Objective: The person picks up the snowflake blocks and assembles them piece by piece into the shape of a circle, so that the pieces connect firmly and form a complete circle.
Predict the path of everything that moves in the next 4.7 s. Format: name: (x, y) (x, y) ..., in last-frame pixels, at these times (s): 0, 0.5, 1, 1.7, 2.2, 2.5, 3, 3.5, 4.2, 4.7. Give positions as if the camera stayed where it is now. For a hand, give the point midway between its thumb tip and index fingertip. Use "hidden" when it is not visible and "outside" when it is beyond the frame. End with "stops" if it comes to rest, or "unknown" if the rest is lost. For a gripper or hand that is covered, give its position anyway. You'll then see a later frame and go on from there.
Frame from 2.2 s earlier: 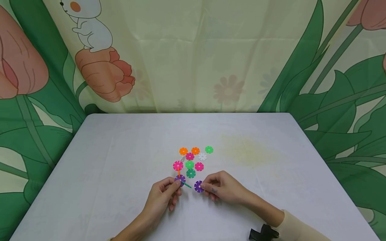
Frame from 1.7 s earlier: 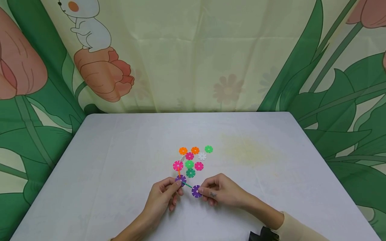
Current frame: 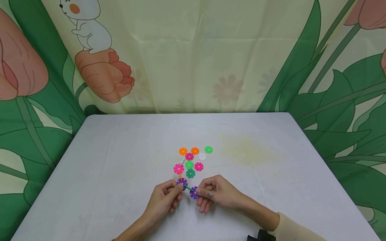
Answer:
purple snowflake block: (195, 193) (194, 193) (193, 191) (190, 189) (187, 188) stops
pink snowflake block: (199, 167) (199, 167) (199, 167) (199, 167) (199, 167) (199, 167) (199, 167) (199, 167) (201, 168) (199, 174)
left hand: (185, 189) (185, 189) (188, 188) (193, 196) (191, 193) (188, 192) stops
right hand: (197, 197) (197, 198) (197, 196) (192, 195) (192, 194) (197, 185) (203, 170) (200, 169) (203, 174) (203, 181)

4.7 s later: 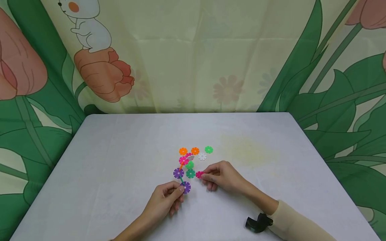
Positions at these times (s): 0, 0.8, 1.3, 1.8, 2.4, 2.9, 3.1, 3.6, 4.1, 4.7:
pink snowflake block: (200, 175) (195, 189) (194, 188) (193, 188) (194, 189) (193, 189) (193, 188) (193, 189) (192, 188) (189, 186)
right hand: (203, 181) (199, 194) (199, 194) (197, 193) (196, 194) (196, 193) (196, 193) (196, 193) (194, 193) (191, 191)

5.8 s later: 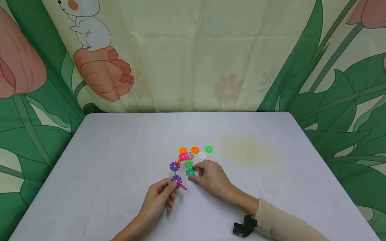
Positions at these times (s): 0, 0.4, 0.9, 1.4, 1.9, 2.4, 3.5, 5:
teal snowflake block: (191, 172) (191, 173) (194, 174) (194, 180) (193, 182) (193, 189) stops
right hand: (192, 175) (192, 175) (194, 177) (199, 183) (197, 187) (197, 195) (195, 195) (193, 196)

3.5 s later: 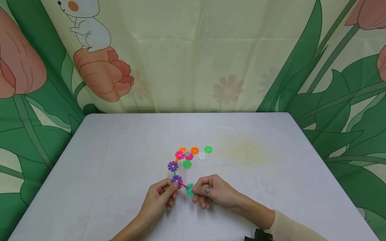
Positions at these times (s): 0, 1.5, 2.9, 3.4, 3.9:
pink snowflake block: (184, 185) (184, 186) (179, 182) stops
left hand: (181, 187) (181, 187) (187, 193) stops
right hand: (194, 195) (192, 196) (189, 191) stops

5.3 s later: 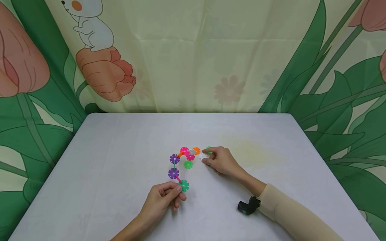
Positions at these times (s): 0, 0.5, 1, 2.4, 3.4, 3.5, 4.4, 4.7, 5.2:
white snowflake block: (203, 157) (205, 156) (207, 160) (194, 187) (194, 188) (194, 188) (194, 189) stops
left hand: (186, 191) (185, 191) (185, 190) (187, 192) (188, 195) (188, 194) (187, 196) stops
right hand: (204, 157) (208, 158) (210, 162) (197, 191) (196, 192) stops

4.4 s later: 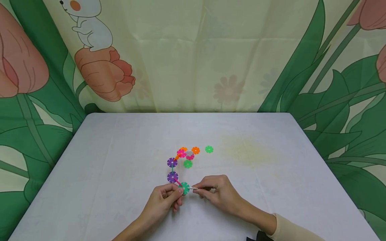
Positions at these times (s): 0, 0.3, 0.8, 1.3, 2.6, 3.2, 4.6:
multicolored snowflake block chain: (173, 163) (173, 163) (174, 164) (176, 160) (180, 156) stops
purple snowflake block: (173, 177) (173, 178) (173, 179) (174, 174) (172, 166) stops
pink snowflake block: (178, 183) (178, 184) (178, 185) (178, 180) (172, 173) stops
teal snowflake block: (184, 188) (184, 190) (185, 191) (183, 187) (174, 180) stops
white snowflake block: (192, 188) (192, 190) (192, 191) (190, 188) (179, 186) (180, 184) (182, 183)
light green snowflake block: (209, 149) (209, 149) (209, 149) (209, 149) (209, 149) (209, 150) (198, 185)
left hand: (186, 195) (185, 197) (186, 198) (187, 194) (177, 185) stops
right hand: (195, 192) (194, 192) (194, 194) (193, 192) (212, 152) (211, 151) (202, 191)

